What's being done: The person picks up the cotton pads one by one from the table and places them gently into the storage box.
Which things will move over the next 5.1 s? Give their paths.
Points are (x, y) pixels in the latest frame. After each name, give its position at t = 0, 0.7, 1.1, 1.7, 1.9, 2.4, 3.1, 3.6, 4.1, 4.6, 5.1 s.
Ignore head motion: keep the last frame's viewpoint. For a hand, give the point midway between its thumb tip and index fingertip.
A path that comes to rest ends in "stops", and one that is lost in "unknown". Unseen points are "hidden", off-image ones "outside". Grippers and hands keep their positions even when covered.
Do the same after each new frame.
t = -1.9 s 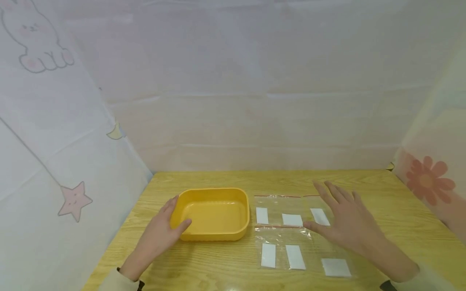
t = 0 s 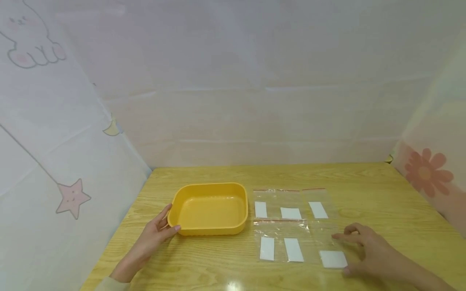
cotton pad in clear zip bag: (330, 249) (330, 249) (330, 249) (329, 248) (330, 248) (329, 247) (330, 248) (329, 246) (311, 225) (274, 200) (235, 186)
right hand: (344, 255) (341, 255) (342, 253) (342, 256) (344, 259) (344, 254) (346, 250) (346, 244) (328, 220) (290, 195) (250, 183)

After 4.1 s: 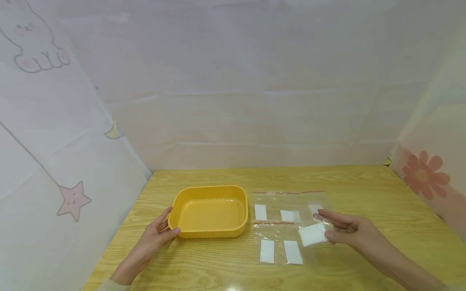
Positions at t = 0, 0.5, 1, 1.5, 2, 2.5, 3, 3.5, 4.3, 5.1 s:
cotton pad in clear zip bag: (311, 226) (274, 201) (236, 188) (215, 194) (211, 205) (209, 214) stops
right hand: (327, 221) (290, 197) (250, 185) (227, 190) (219, 198) (217, 206) (217, 213) (220, 216) (281, 225) (299, 253)

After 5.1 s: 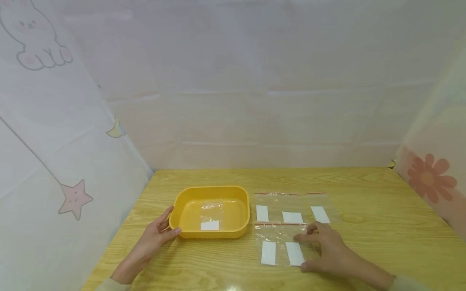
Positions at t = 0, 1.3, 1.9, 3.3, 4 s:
cotton pad in clear zip bag: (296, 247) (298, 247) (298, 242) (294, 241) (279, 211)
right hand: (301, 256) (302, 255) (303, 248) (300, 241) (284, 209)

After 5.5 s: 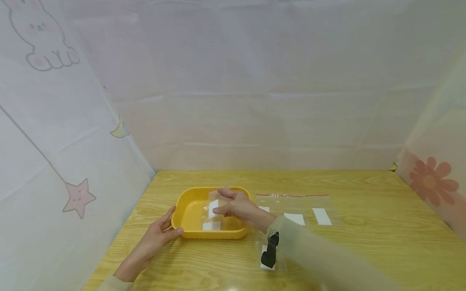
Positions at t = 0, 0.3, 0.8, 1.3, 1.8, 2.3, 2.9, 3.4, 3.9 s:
cotton pad in clear zip bag: (217, 205) (214, 210) (214, 212) (213, 215) stops
right hand: (220, 201) (218, 205) (216, 209) (216, 214) (224, 215) (250, 220) (276, 257) (281, 257) (281, 255)

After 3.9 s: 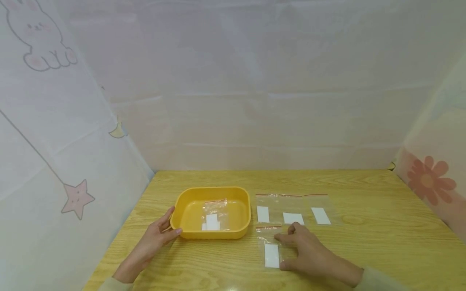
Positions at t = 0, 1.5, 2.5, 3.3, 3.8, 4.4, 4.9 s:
cotton pad in clear zip bag: (273, 249) (272, 252) (235, 213) (217, 207) (213, 209) (217, 217) (217, 217)
right hand: (281, 254) (280, 252) (244, 209) (223, 203) (219, 203) (224, 216) (235, 210)

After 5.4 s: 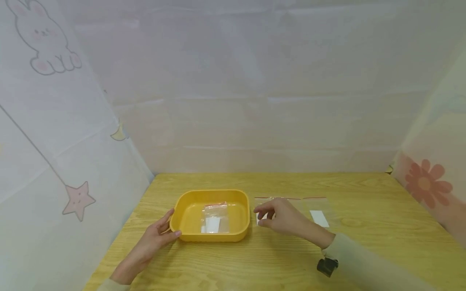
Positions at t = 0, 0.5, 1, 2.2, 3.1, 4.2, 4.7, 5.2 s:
right hand: (261, 219) (308, 221) (333, 219) (329, 218) (326, 218) (324, 219) (323, 217) (321, 215)

